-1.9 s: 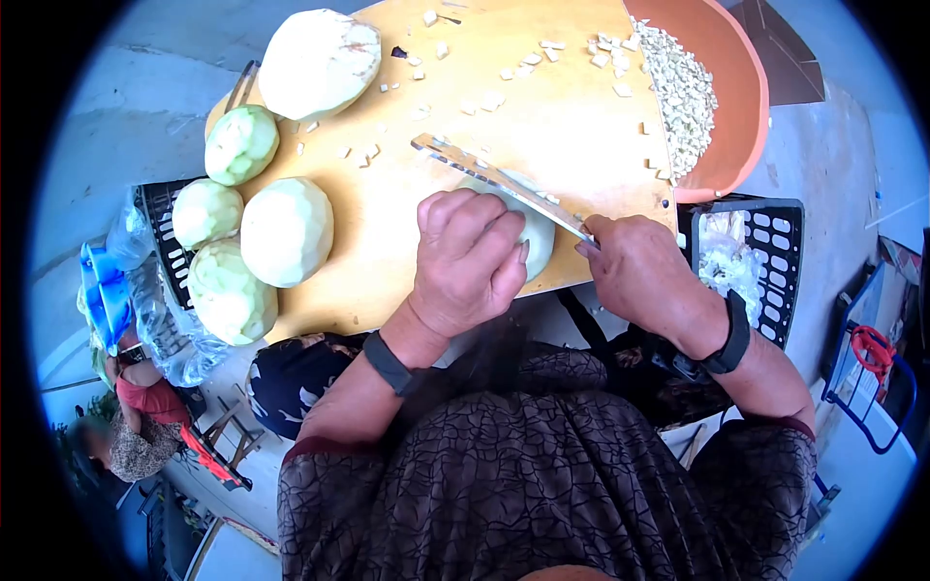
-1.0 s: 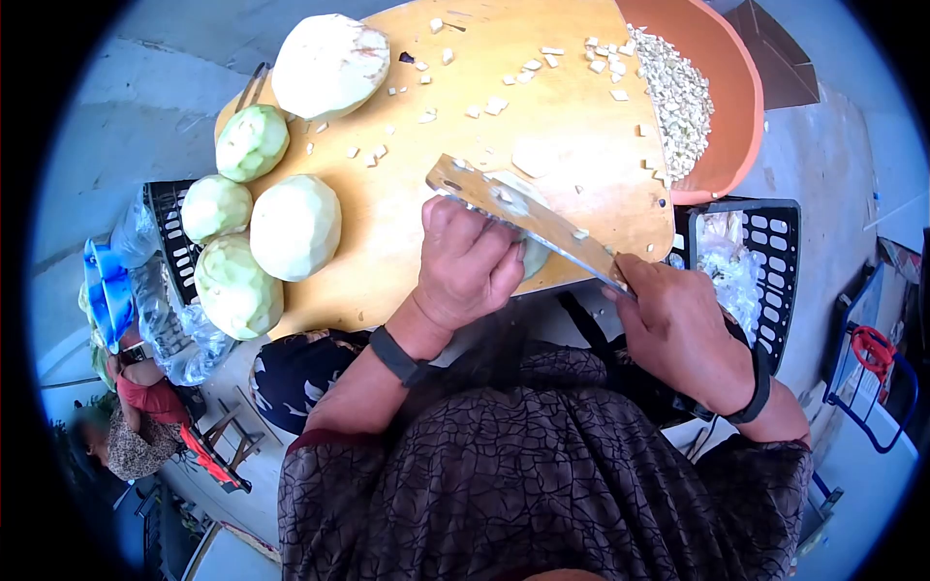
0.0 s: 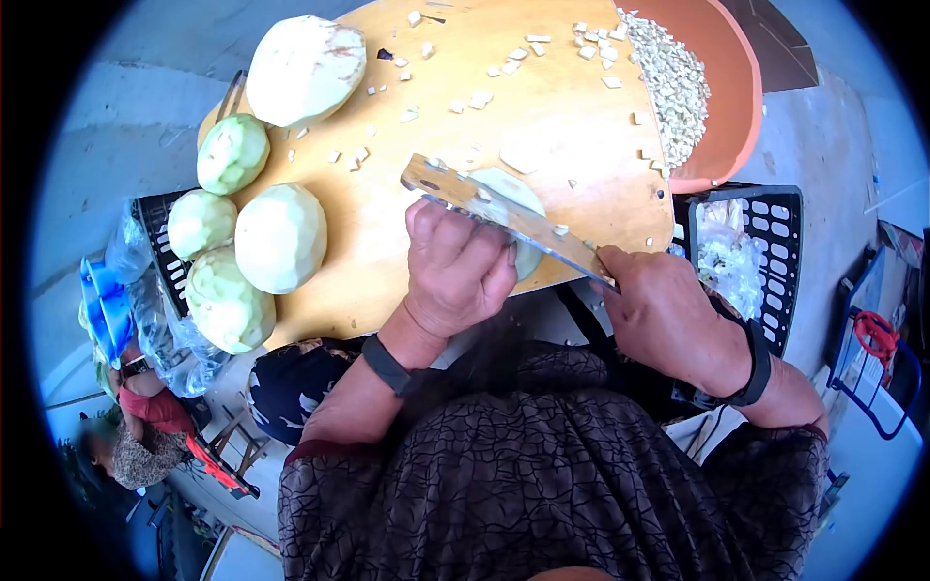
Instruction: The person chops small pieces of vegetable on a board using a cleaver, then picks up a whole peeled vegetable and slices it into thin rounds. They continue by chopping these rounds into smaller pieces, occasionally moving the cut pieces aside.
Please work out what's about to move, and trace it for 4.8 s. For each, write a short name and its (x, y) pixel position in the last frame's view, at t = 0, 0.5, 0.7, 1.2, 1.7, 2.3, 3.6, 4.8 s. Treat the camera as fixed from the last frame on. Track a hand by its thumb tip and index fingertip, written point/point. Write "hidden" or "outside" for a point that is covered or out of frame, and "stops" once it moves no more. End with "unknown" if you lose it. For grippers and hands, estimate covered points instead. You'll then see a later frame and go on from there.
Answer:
steel cleaver: (511, 221) (491, 191) (480, 178) (495, 208) (515, 244) (501, 220) (482, 192) (502, 265)
left hand: (502, 253)/(501, 231) (503, 249)/(505, 221) (497, 247)/(508, 221) (505, 254)/(500, 229) (502, 255)/(507, 227) (499, 247)/(497, 230) (503, 252)/(501, 229) (482, 274)/(491, 210)
right hand: (606, 291)/(607, 272) (586, 258)/(588, 263) (569, 241)/(570, 244) (589, 280)/(605, 283) (614, 321)/(617, 305) (601, 292)/(605, 289) (572, 255)/(571, 238) (607, 343)/(601, 290)

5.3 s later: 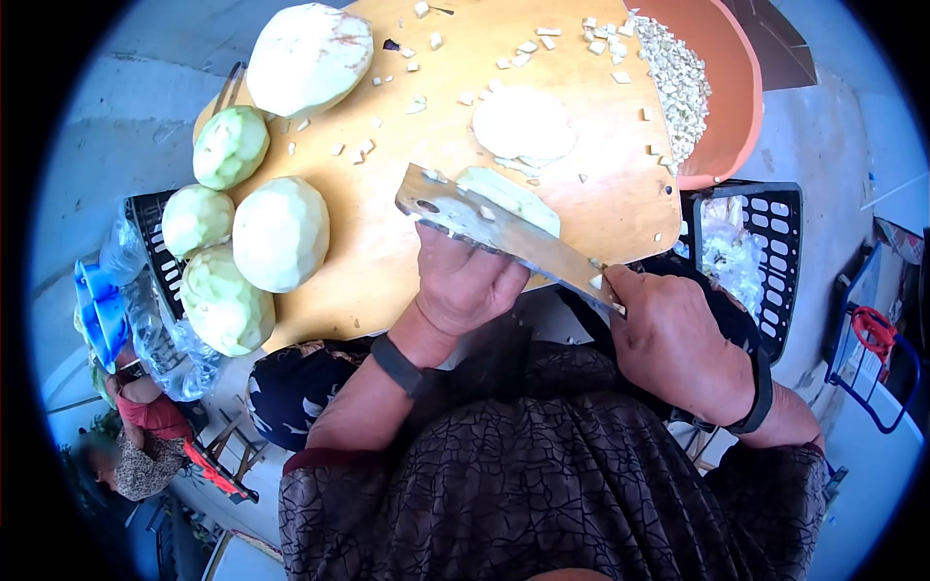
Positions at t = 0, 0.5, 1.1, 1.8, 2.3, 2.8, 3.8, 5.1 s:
steel cleaver: (511, 240) (511, 218) (522, 215) (515, 230) (507, 220) (487, 187) (506, 154) (519, 273)
left hand: (518, 253)/(518, 231) (508, 244)/(511, 217) (510, 239)/(509, 228) (510, 247)/(512, 229) (506, 246)/(516, 223) (507, 244)/(516, 231) (507, 242)/(511, 228) (529, 290)/(522, 225)
right hand: (618, 308)/(620, 301) (601, 322)/(617, 299) (605, 307)/(624, 283) (609, 306)/(615, 280) (604, 291)/(619, 286) (575, 250)/(579, 255) (610, 249)/(609, 235) (639, 357)/(628, 304)

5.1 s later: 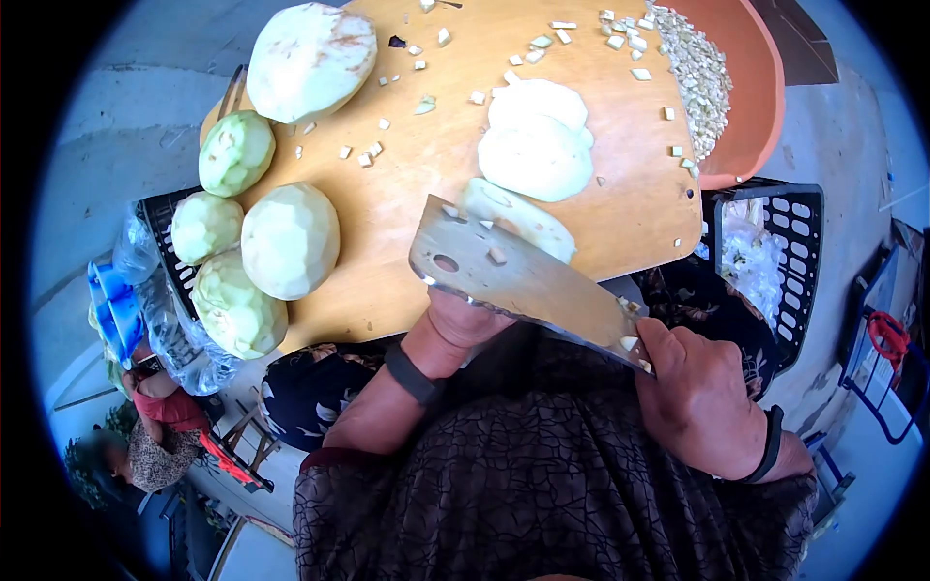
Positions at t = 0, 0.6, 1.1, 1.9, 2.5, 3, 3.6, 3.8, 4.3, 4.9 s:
steel cleaver: (532, 285) (525, 271) (513, 252) (491, 203) (502, 198) (522, 207) (498, 181) (501, 174) (493, 181) (519, 155)
peeled pale green round vegetable: (516, 232) (516, 231) (518, 229) (522, 238) (521, 239) (523, 243) (521, 247) (517, 254) (508, 256) (392, 151)
left hand: (543, 298)/(537, 232) (534, 275)/(535, 241) (521, 265)/(520, 245) (518, 250)/(524, 239) (517, 250)/(519, 245) (515, 249)/(517, 243) (513, 248)/(516, 244) (514, 260)/(507, 244) (503, 308)/(518, 233) (393, 152)/(327, 130)
right hand: (651, 373)/(643, 321) (644, 360)/(636, 322) (629, 336)/(630, 318) (589, 280)/(593, 280) (583, 286)/(598, 272) (594, 296)/(616, 292) (575, 263)/(587, 267) (575, 261)/(586, 263) (572, 262)/(588, 258) (574, 257)/(591, 257)

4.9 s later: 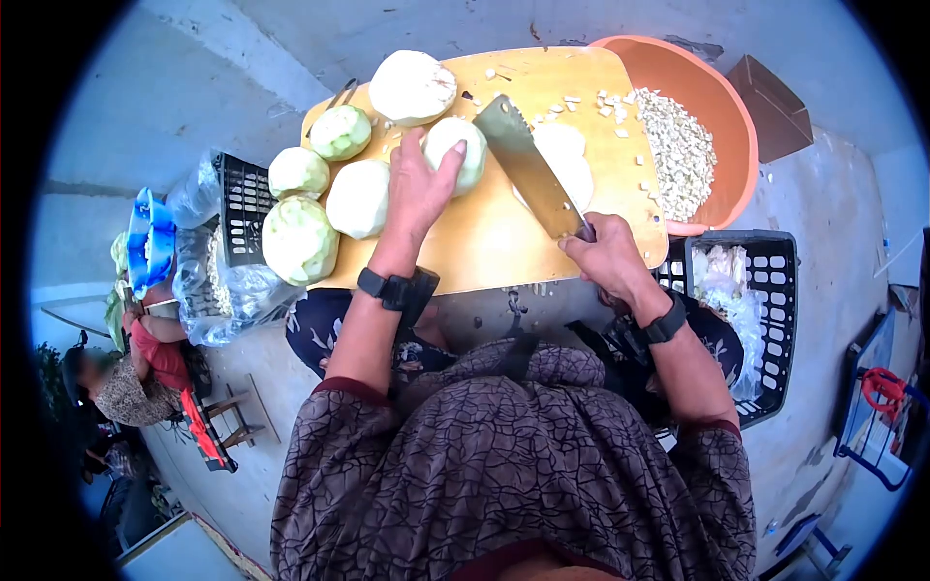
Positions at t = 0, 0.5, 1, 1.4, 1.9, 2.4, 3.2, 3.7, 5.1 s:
steel cleaver: (532, 170) (575, 130) (602, 147) (617, 140) (622, 145) (609, 165) (604, 175) (588, 183) (594, 193)
peeled pale green round vegetable: (455, 155) (477, 126) stops
pile of round vegetable slices: (561, 166) (561, 166) (560, 171) (553, 177) (545, 182) (488, 215) (474, 203) stops
small vegetable end slice: hidden hidden hidden hidden hidden (555, 176) (581, 200) stops
large round vegetable slice: (547, 195) (547, 195) hidden hidden hidden (496, 234) hidden hidden hidden
left hand: (459, 149)/(418, 131) (468, 154)/(460, 112) (586, 220)/(598, 170) (599, 207)/(591, 159) (589, 185)/(572, 159) (527, 183)/(507, 177) (563, 217)/(584, 205) (543, 246)/(551, 217) (568, 219)/(584, 203)
right hand: (562, 242)/(576, 249) (599, 219)/(607, 230) (637, 225)/(639, 220) (647, 217)/(651, 221) (649, 217)/(653, 220) (636, 224)/(645, 233) (627, 228)/(639, 248) (622, 238)/(635, 247) (626, 249)/(639, 264)

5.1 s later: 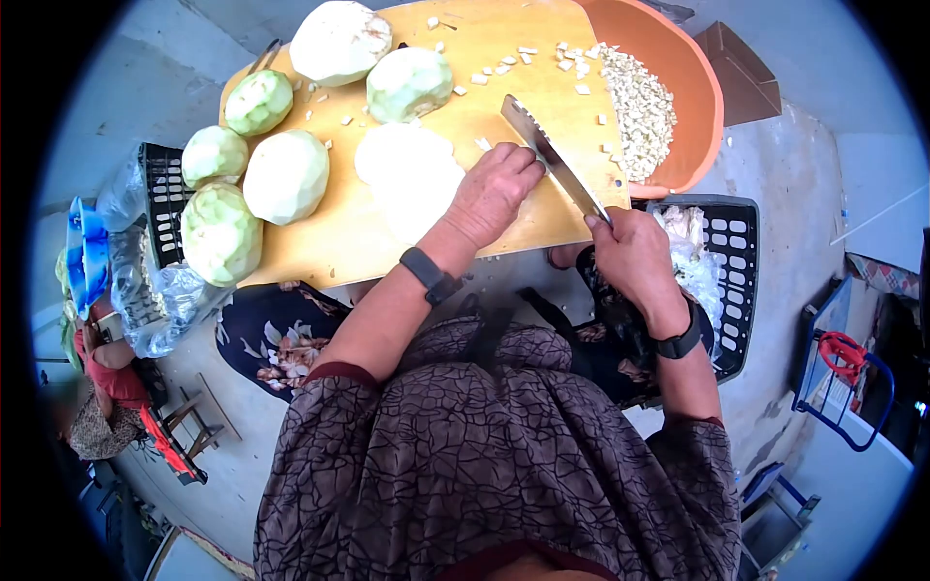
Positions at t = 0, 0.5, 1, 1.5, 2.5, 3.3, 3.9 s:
steel cleaver: (552, 157) (541, 140) (528, 144) (569, 130) (537, 162) (535, 224) (619, 132)
small vegetable end slice: (536, 166) (533, 162) (529, 166) (528, 171) (539, 178) (550, 185) (538, 175)
left hand: (521, 185)/(540, 167) (520, 188)/(537, 173) (519, 189)/(534, 176) (513, 165)/(541, 149) (532, 207)/(536, 197) (547, 192)/(559, 182) (531, 146)/(534, 132)
right hand: (590, 221)/(603, 236) (577, 203)/(590, 218) (568, 207)/(582, 221) (592, 197)/(594, 219) (589, 226)/(601, 237) (611, 257)/(615, 253) (648, 209)/(652, 218)

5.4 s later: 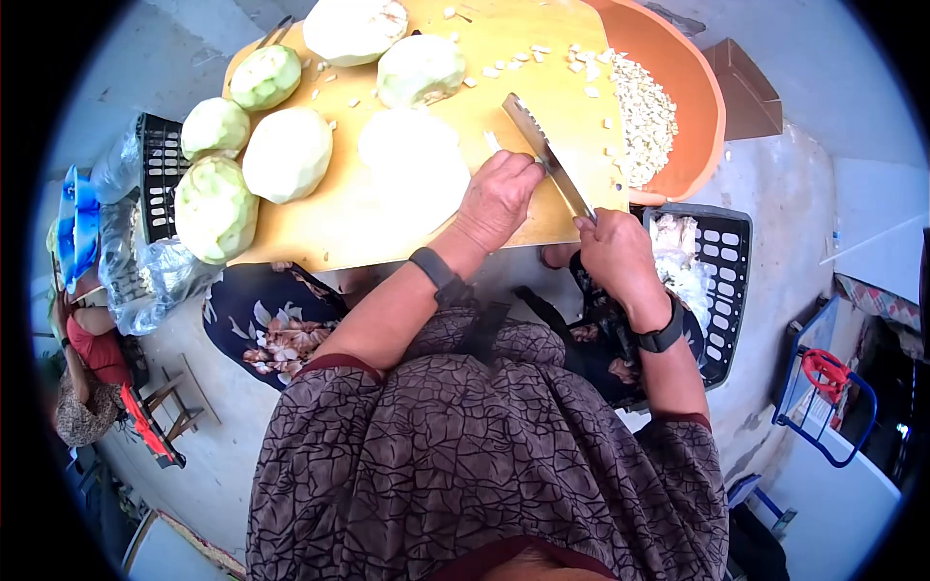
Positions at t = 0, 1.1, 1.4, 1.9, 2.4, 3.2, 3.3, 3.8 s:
steel cleaver: (546, 154) (546, 136) (549, 147) (530, 150) (521, 172) (555, 157) (556, 154) (567, 147)
large round vegetable slice: (421, 189) (421, 189) (421, 189) (421, 189) (424, 187) (463, 177) (500, 169) (525, 185)
left hand: (528, 180)/(537, 173) (522, 180)/(534, 174) (516, 190)/(527, 179) (519, 185)/(531, 178) (419, 209)/(408, 162) (444, 185)/(436, 179) (473, 177)/(469, 177) (508, 220)/(527, 184)
right hand: (576, 223)/(592, 236) (573, 202)/(584, 218) (579, 216)/(591, 234) (562, 215)/(575, 229) (560, 234)/(570, 251) (581, 216)/(588, 235) (582, 216)/(589, 239) (590, 213)/(593, 235)

